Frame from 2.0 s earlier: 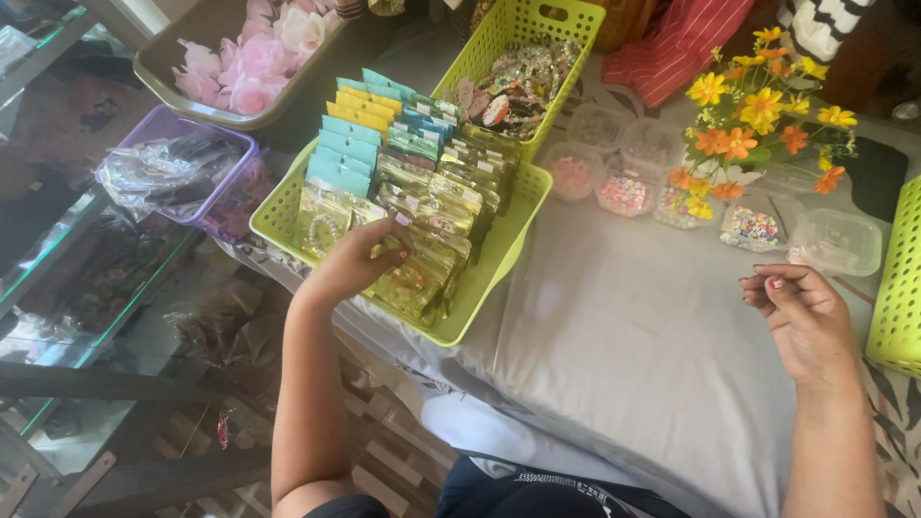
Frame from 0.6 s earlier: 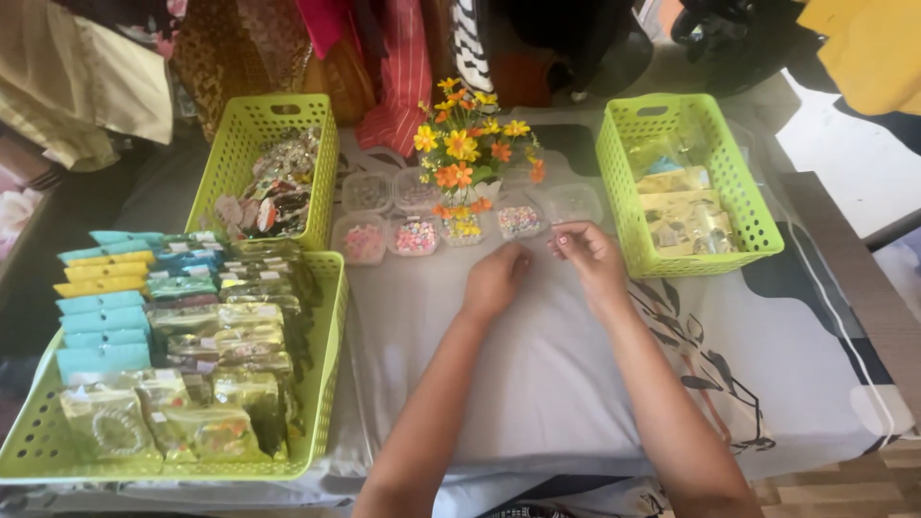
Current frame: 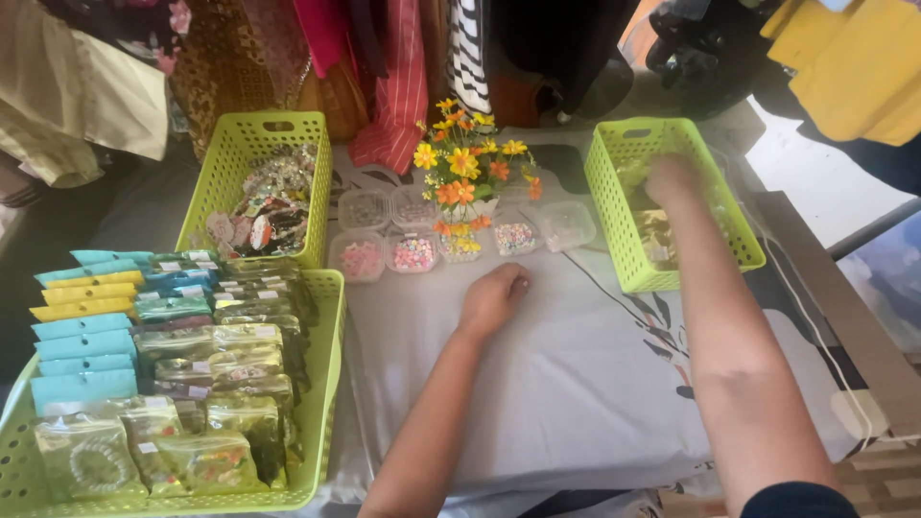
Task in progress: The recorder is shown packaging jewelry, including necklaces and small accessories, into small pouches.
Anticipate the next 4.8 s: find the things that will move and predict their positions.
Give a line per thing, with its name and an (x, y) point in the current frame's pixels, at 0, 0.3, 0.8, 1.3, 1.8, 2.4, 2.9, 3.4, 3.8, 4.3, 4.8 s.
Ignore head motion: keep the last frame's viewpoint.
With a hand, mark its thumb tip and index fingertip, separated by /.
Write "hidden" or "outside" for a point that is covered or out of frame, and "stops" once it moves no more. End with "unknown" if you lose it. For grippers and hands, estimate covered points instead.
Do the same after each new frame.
shiny blue zip pouch: (645, 183) (641, 184) (666, 123) (524, 346) (515, 334) (504, 339) (517, 333) (513, 327) (510, 322) stops
left hand: (524, 286)/(524, 281) (524, 286)/(524, 281) (521, 284)/(521, 279) (485, 274)/(554, 295) (493, 282)/(525, 288) (502, 290)/(527, 266) (517, 282)/(530, 275) (503, 275)/(519, 275) (435, 249)/(462, 251) (271, 203)/(289, 184) (242, 184)/(230, 174)
right hand: (658, 178)/(651, 166) (648, 182)/(645, 178) (714, 103)/(723, 103) (509, 304)/(512, 296) (528, 306)/(530, 299) (526, 304)/(524, 298) (543, 297)/(539, 292) (543, 294)/(539, 290) (545, 290)/(543, 288) stops

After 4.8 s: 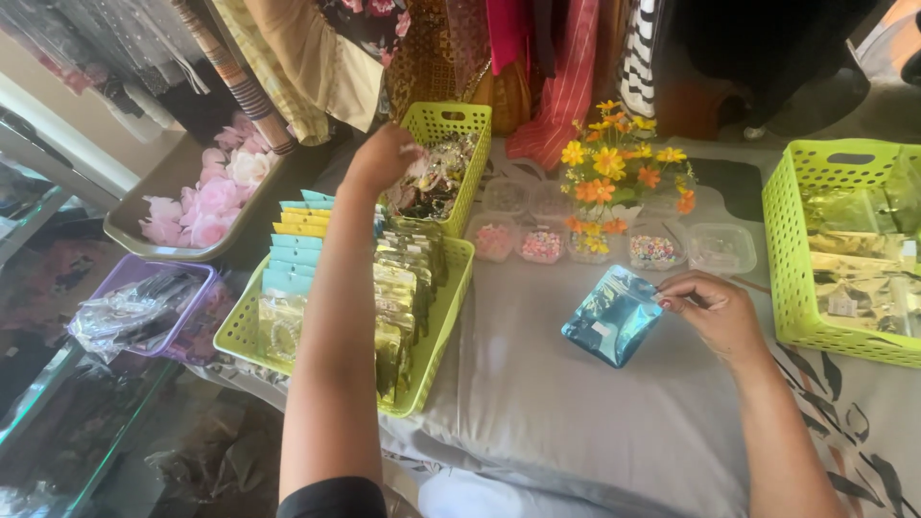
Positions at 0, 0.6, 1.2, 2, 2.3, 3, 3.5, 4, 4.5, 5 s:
shiny blue zip pouch: (613, 317) (603, 314) (599, 313) (547, 280) (543, 264) (573, 287) (588, 293) (598, 301) stops
beaded bracelet with round tag and yellow charm: (414, 158) (526, 149) (560, 227) (598, 315) (588, 327) (640, 306) (657, 280) (648, 320) (645, 316) (648, 332)
left hand: (417, 154)/(412, 145) (538, 137)/(530, 137) (603, 279)/(610, 264) (527, 254)/(580, 254) (520, 242)/(566, 223) (559, 267)/(582, 267) (575, 273)/(597, 282) stops
right hand: (663, 303)/(663, 299) (654, 300)/(653, 295) (649, 299)/(650, 293) (620, 299)/(619, 269) (593, 342)/(584, 316) (667, 273)/(655, 278) (706, 270)/(683, 273) (646, 320)/(644, 289) (643, 318)/(637, 292) (641, 310)/(636, 307)

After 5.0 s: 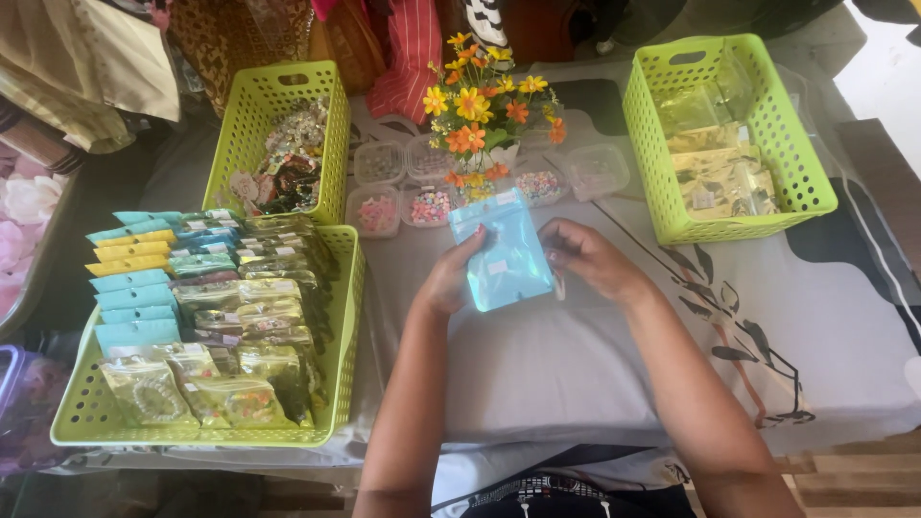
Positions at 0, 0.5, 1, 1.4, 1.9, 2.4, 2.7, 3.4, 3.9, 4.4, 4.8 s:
shiny blue zip pouch: (501, 250) (471, 243) (500, 257) (510, 256) (501, 263) (485, 256) (490, 263) (503, 268) (513, 297) stops
beaded bracelet with round tag and yellow charm: (557, 276) (559, 228) (575, 232) (563, 236) (559, 230) (559, 228) (542, 236) (583, 206) (535, 232) (537, 249) (529, 262)
left hand: (479, 230)/(503, 231) (430, 230)/(496, 199) (512, 255)/(523, 222) (523, 248)/(525, 223) (497, 249)/(526, 237) (475, 246)/(512, 224) (475, 257)/(516, 226) (485, 259)/(535, 227) (479, 298)/(567, 262) (485, 286)/(558, 270) (482, 282)/(561, 264)
right hand: (546, 255)/(541, 253) (574, 221)/(569, 222) (590, 199)/(573, 193) (584, 203)/(575, 194) (589, 200)/(562, 189) (573, 223)/(555, 196) (573, 239)/(541, 201) (588, 202)/(578, 180) (548, 224)/(513, 221) (548, 275)/(502, 256) (554, 267)/(509, 261)

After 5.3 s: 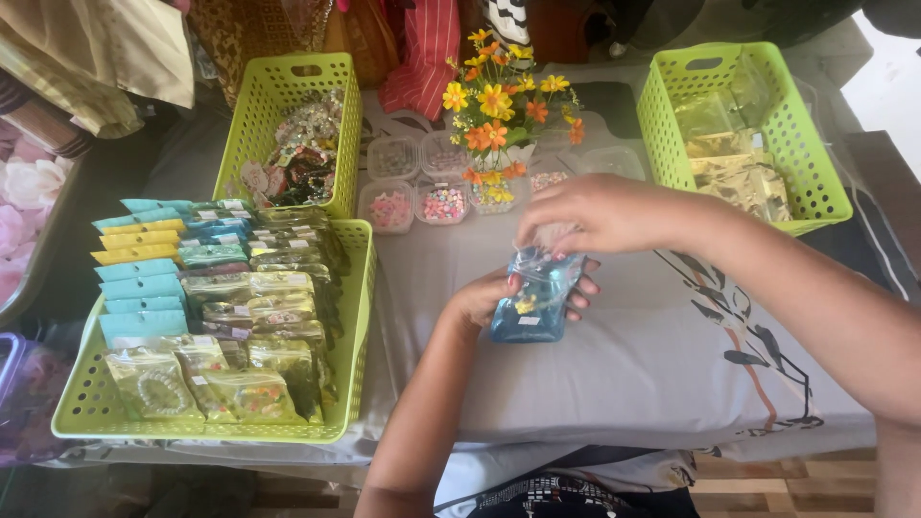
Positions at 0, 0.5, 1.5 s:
left hand: (510, 281)/(588, 266) (508, 272)/(585, 255) (514, 260)/(575, 265)
right hand: (558, 258)/(527, 242) (560, 230)/(536, 212) (543, 245)/(529, 240)

